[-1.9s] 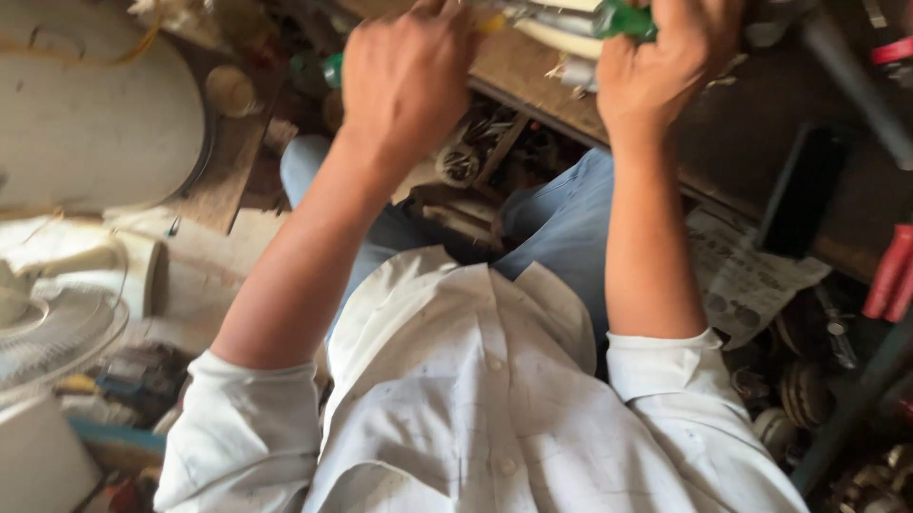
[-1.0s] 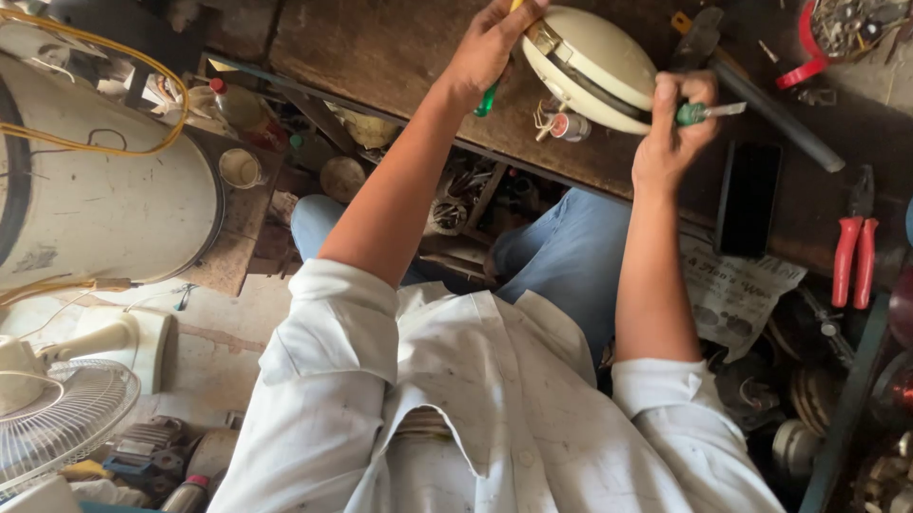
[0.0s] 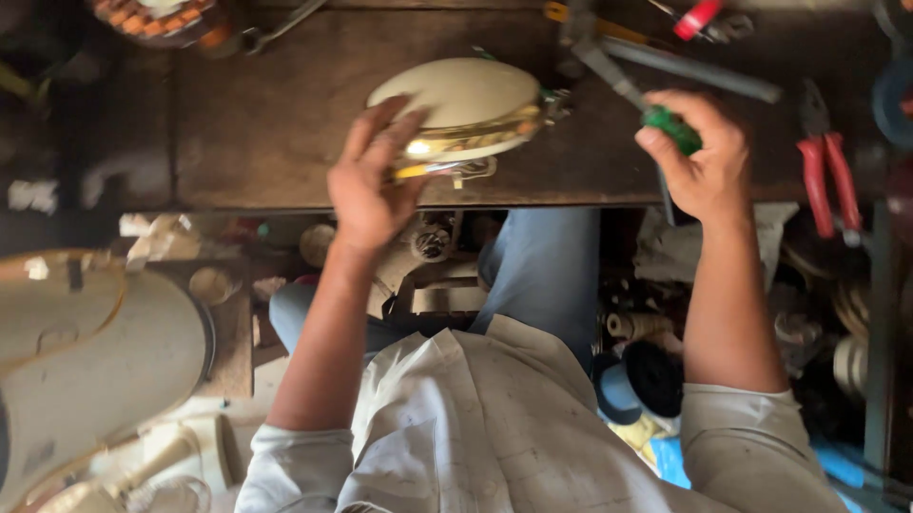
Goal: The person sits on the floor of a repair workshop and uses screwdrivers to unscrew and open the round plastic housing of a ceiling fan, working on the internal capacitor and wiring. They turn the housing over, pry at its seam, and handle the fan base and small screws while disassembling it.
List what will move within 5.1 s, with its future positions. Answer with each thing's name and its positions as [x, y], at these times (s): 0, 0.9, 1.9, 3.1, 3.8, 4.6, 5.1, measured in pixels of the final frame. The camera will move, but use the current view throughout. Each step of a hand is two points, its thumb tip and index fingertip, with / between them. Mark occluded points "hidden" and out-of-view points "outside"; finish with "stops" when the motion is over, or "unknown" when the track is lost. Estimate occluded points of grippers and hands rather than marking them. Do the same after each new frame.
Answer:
cream round ceiling fan housing with gold trim: [456, 111] [453, 125] [523, 86] [488, 108] [475, 121] [465, 136] [417, 96]
screwdriver with yellow shaft and green handle: [405, 172] [458, 197] [302, 151] [320, 126] [322, 140] [365, 191] [340, 106]
large green-handled flat screwdriver: [651, 114] [610, 99] [634, 85] [625, 95] [616, 105] [621, 131] [583, 84]
left hand: [435, 171]/[419, 110] [455, 195]/[458, 132] [313, 140]/[296, 140] [358, 119]/[339, 122] [361, 125]/[334, 130] [410, 195]/[359, 147] [387, 99]/[340, 77]
right hand: [640, 126]/[653, 104] [612, 114]/[617, 90] [627, 96]/[635, 73] [612, 107]/[627, 75] [609, 119]/[648, 129] [573, 147]/[612, 129] unknown

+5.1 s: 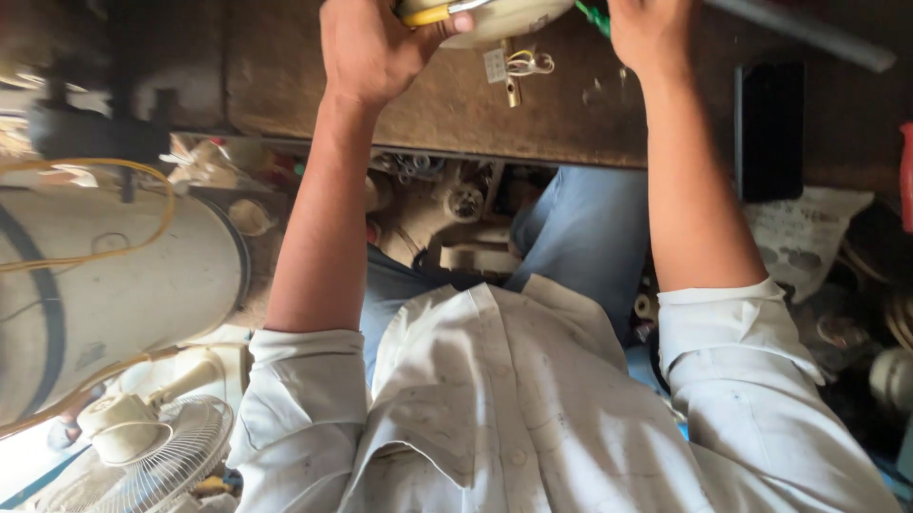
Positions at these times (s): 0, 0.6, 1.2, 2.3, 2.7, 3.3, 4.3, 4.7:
cream round ceiling fan housing with gold trim: [499, 14] outside outside [411, 53] [411, 54] [416, 75] [417, 85] [417, 85]
screwdriver with yellow shaft and green handle: [414, 19] outside [437, 38] [316, 205] [315, 206] [305, 152] [266, 103] [263, 44]
large green-handled flat screwdriver: [687, 17] outside hidden outside outside [604, 41] [552, 89] [552, 89]
small green tester screwdriver: [593, 17] [593, 17] [593, 17] [593, 17] [593, 17] [593, 17] [619, 27] [618, 22]
bunch of small metal screws: [596, 94] hidden hidden hidden hidden hidden [636, 61] [637, 58]
left hand: [467, 14]/outside [467, 5]/outside outside [418, 128]/[326, 97] [426, 137]/[328, 85] [367, 125]/[328, 86] [273, 129]/[254, 84] [258, 84]/[258, 32]

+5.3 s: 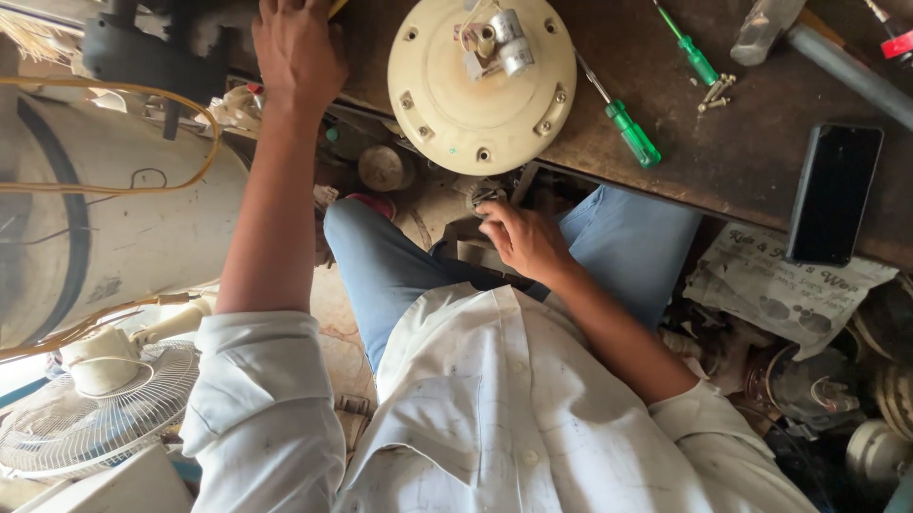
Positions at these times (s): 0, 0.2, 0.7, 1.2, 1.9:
cream round ceiling fan housing with gold trim: [482, 80] [482, 80] [482, 80] [485, 93] [489, 108]
screwdriver with yellow shaft and green handle: [334, 9] [273, 49] [273, 49] hidden hidden
left hand: [332, 30]/outside [388, 63]/outside [353, 85]/[367, 28] [423, 154]/[432, 133] [421, 151]/[430, 134]
right hand: [486, 225]/[486, 213] [483, 228]/[489, 214] [480, 239]/[488, 226] [485, 220]/[497, 183] [489, 210]/[509, 166]

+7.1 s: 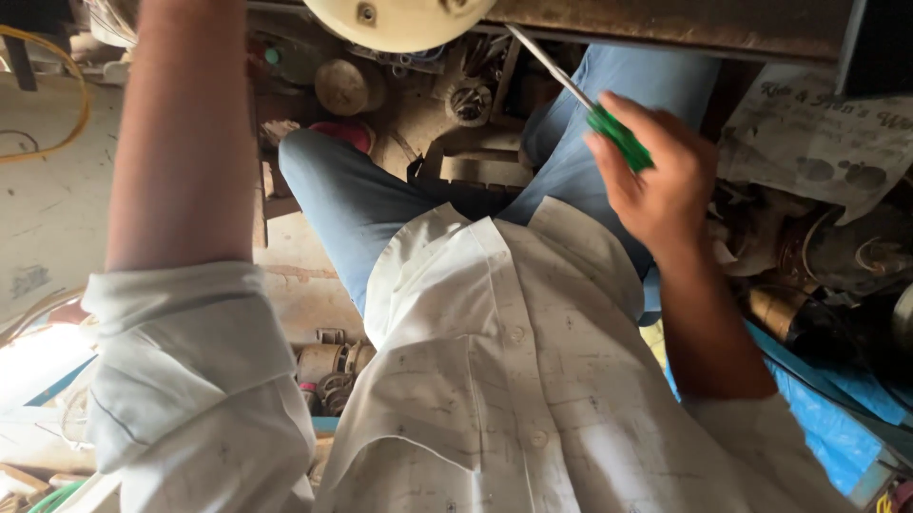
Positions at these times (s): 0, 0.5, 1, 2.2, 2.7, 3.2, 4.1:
cream round ceiling fan housing with gold trim: [399, 11] outside outside hidden hidden outside outside
large green-handled flat screwdriver: [596, 114] [656, 80] outside hidden outside stops
right hand: [589, 131]/[606, 93] [611, 115]/[631, 80] outside unknown

